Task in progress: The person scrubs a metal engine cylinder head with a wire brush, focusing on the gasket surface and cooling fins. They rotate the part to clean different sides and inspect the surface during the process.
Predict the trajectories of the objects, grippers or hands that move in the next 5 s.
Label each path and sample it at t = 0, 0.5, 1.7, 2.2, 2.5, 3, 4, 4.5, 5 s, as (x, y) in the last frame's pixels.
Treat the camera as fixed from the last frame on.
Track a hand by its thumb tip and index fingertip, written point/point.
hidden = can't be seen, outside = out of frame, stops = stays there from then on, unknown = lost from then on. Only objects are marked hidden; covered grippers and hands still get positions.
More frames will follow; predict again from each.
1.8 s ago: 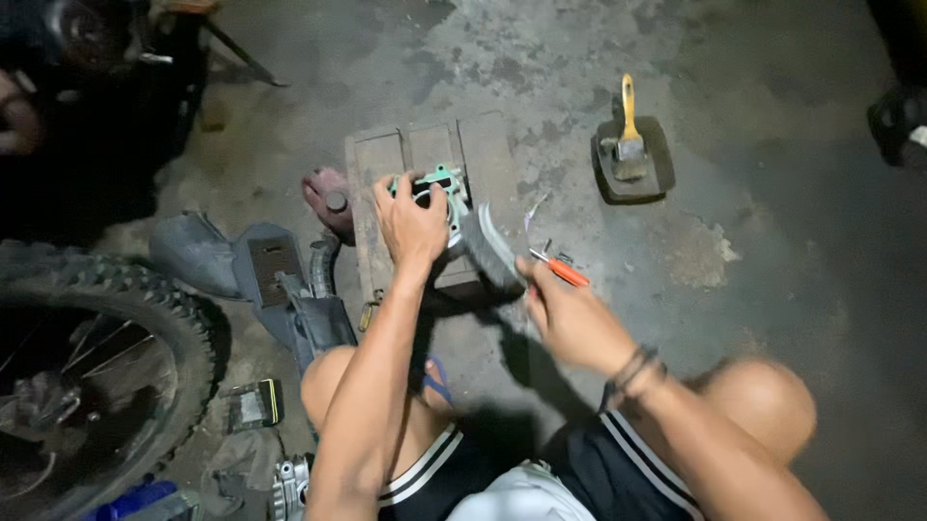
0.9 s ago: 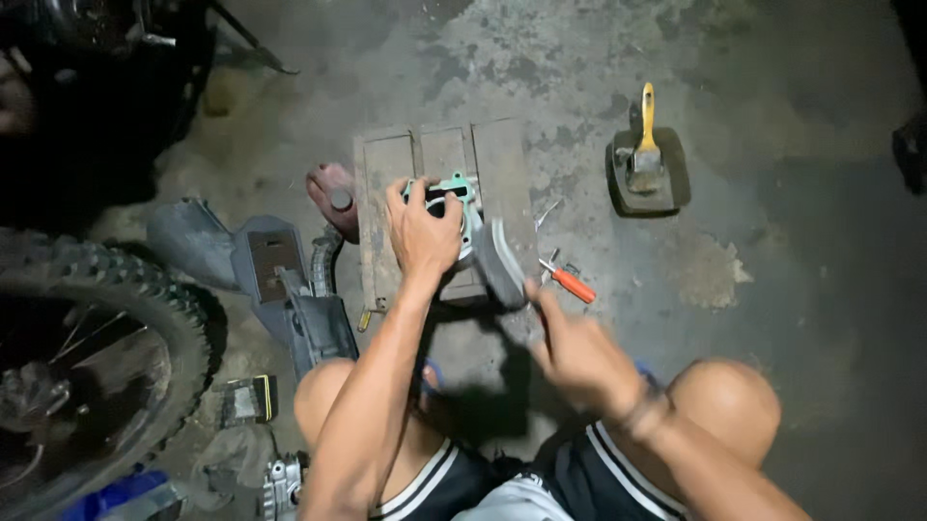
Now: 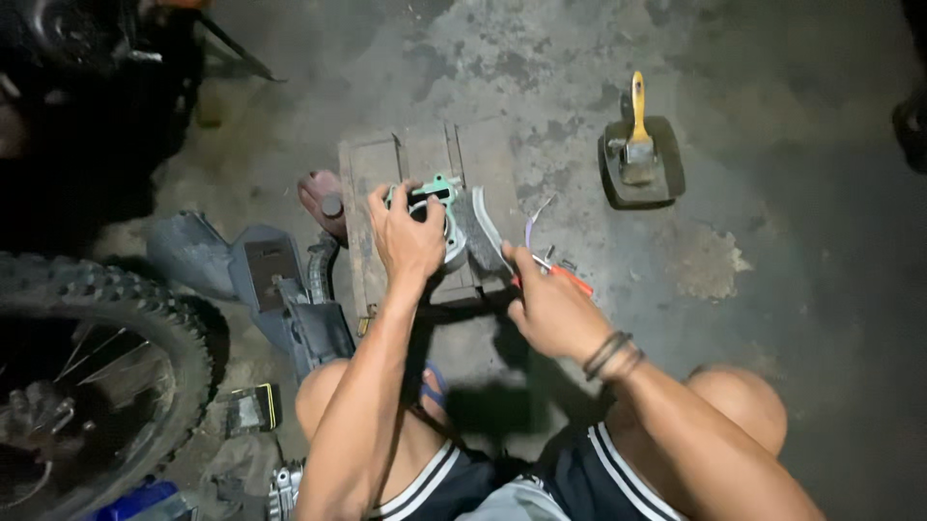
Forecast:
wire brush with red handle: (501, 252) (497, 256) (504, 287) (498, 260) (505, 269) (510, 238) (536, 260) (505, 290) (492, 264)
left hand: (436, 202)/(419, 187) (432, 200)/(416, 186) (433, 198)/(414, 184) (434, 196)/(416, 183) (438, 198)/(417, 183) (433, 195)/(416, 179) (436, 197)/(422, 180) (434, 181)/(426, 164) (424, 187)/(428, 186)
right hand: (514, 308)/(505, 256) (514, 310)/(504, 263) (531, 353)/(514, 294) (514, 316)/(507, 271) (527, 326)/(513, 277) (543, 292)/(524, 250) (548, 296)/(550, 271) (524, 330)/(515, 294) (510, 285)/(499, 257)

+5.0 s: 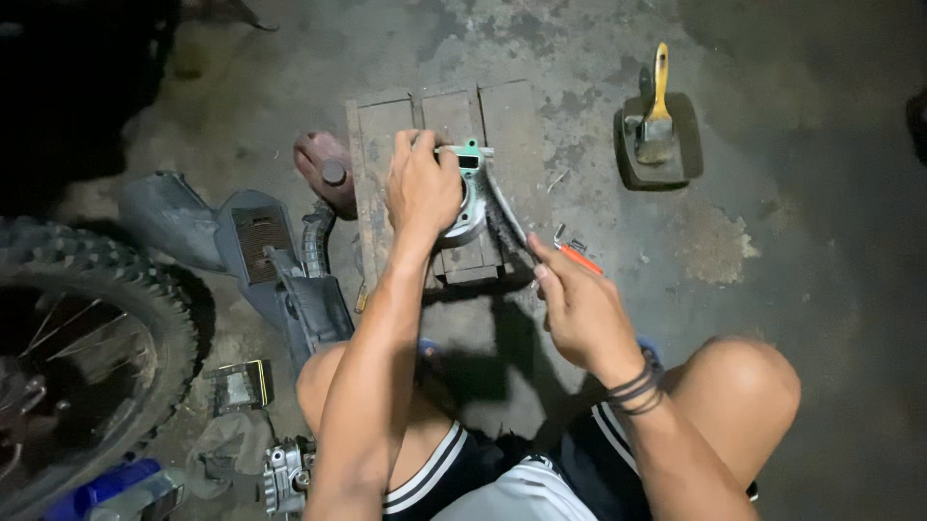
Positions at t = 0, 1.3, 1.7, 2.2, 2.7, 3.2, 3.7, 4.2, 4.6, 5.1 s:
wire brush with red handle: (521, 242) (531, 263) (539, 263) (540, 246) (530, 250) (521, 224) (516, 218) (523, 243) (524, 219) (529, 227)
right hand: (541, 266)/(527, 234) (552, 295)/(529, 264) (572, 287)/(551, 264) (565, 284)/(551, 257) (560, 284)/(545, 255) (535, 257)/(525, 221) (539, 248)/(526, 212) (550, 274)/(536, 236) (545, 249)/(531, 216) (550, 256)/(536, 226)

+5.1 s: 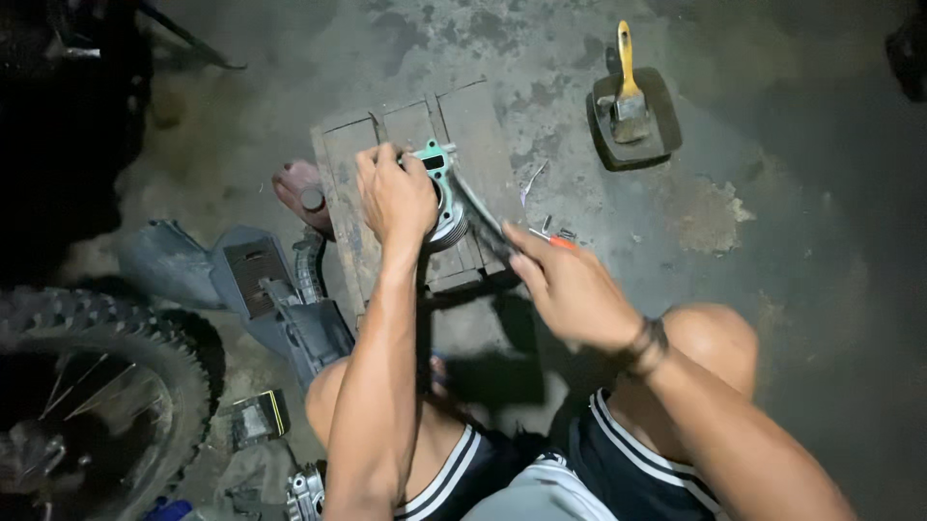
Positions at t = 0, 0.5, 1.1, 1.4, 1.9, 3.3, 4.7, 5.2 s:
wire brush with red handle: (497, 232) (500, 260) (500, 250) (495, 235) (498, 257) (497, 265) (501, 270) (493, 262)
right hand: (520, 257)/(505, 229) (519, 294)/(511, 269) (525, 276)/(511, 246) (518, 267)/(504, 243) (522, 289)/(521, 272) (515, 305)/(509, 270) (528, 311)/(511, 266) (513, 302)/(498, 257)

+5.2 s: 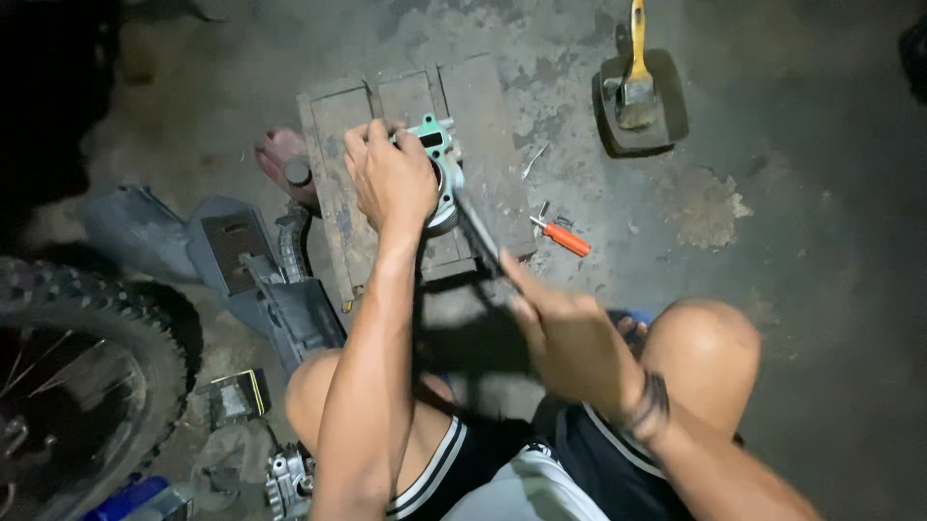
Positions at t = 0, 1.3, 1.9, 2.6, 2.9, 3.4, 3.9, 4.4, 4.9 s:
wire brush with red handle: (492, 256) (497, 245) (498, 230) (504, 232) (498, 227) (498, 224) (501, 261) (490, 206) (501, 254)
right hand: (512, 301)/(498, 252) (509, 279)/(497, 241) (519, 257)/(503, 230) (529, 265)/(509, 221) (522, 263)/(508, 227) (517, 259)/(505, 224) (523, 301)/(511, 256) (514, 239)/(502, 202) (528, 291)/(516, 247)

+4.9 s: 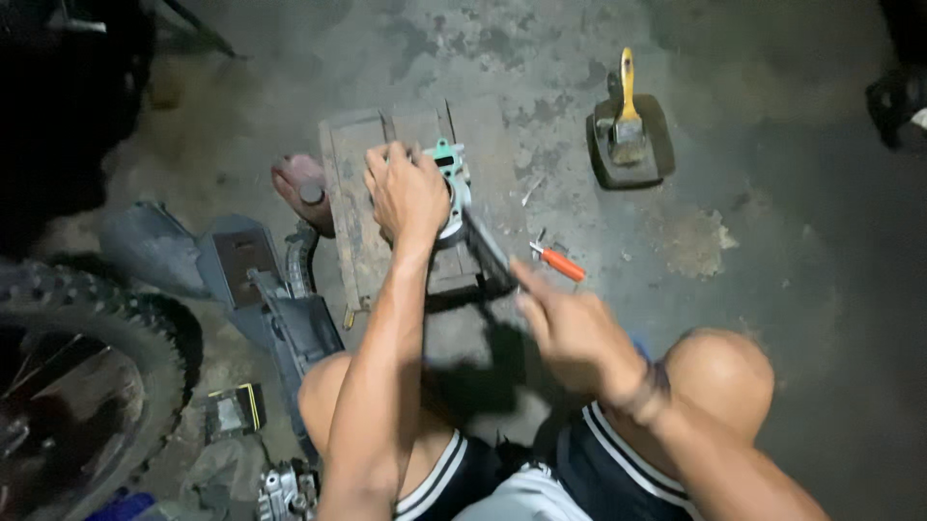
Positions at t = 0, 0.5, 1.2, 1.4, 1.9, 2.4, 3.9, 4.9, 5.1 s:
finned metal engine cylinder with green gasket: (448, 190) (446, 190) (442, 191) (442, 191) (439, 189) (417, 189) (426, 185) (429, 189) (428, 193)
wire brush with red handle: (503, 265) (497, 239) (531, 212) (626, 179) (608, 163) (621, 162) (636, 151) (573, 174) (572, 173)
left hand: (416, 152)/(413, 159) (413, 154)/(414, 156) (414, 152)/(407, 155) (419, 143)/(403, 146) (457, 190)/(392, 154) (400, 185)/(362, 173) (379, 192)/(390, 198) (412, 194)/(365, 179) (423, 198)/(363, 176)
right hand: (528, 300)/(517, 260) (514, 279)/(504, 241) (544, 244)/(533, 209) (617, 223)/(624, 182) (612, 207)/(619, 165) (628, 204)/(634, 161) (650, 183)/(646, 151) (587, 227)/(590, 178) (589, 228)/(594, 177)

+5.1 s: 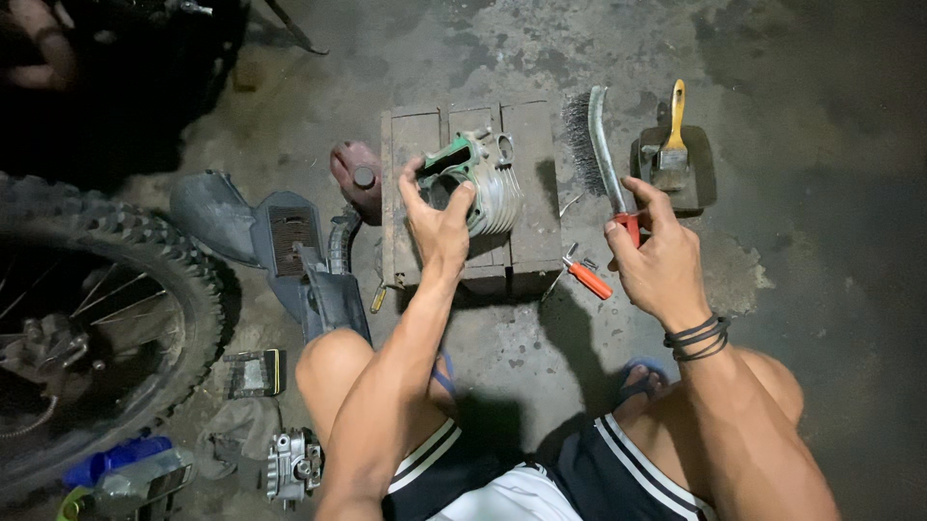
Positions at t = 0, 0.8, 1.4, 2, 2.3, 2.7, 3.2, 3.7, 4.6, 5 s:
finned metal engine cylinder with green gasket: (469, 182) (476, 176) (446, 165) (475, 197) (480, 183) (498, 170) (505, 168) (511, 192) (515, 176) (520, 186)
wire brush with red handle: (607, 177) (604, 177) (637, 174) (622, 179) (631, 169) (619, 153) (610, 147) (604, 152) stops
left hand: (464, 186)/(413, 159) (500, 204)/(469, 155) (469, 186)/(442, 147) (442, 182)/(424, 166) (446, 165)/(455, 168) (442, 175)/(477, 160) (447, 175)/(487, 157) (446, 185)/(486, 171) (457, 177)/(489, 172) (479, 176)/(495, 191)
right hand: (616, 230)/(627, 183) (617, 227)/(624, 189) (642, 226)/(654, 185) (631, 228)/(639, 188) (626, 216)/(641, 180) (595, 188)/(616, 169) (572, 200)/(609, 171) (558, 219)/(604, 168) (567, 204)/(611, 171) (572, 205)/(609, 171)

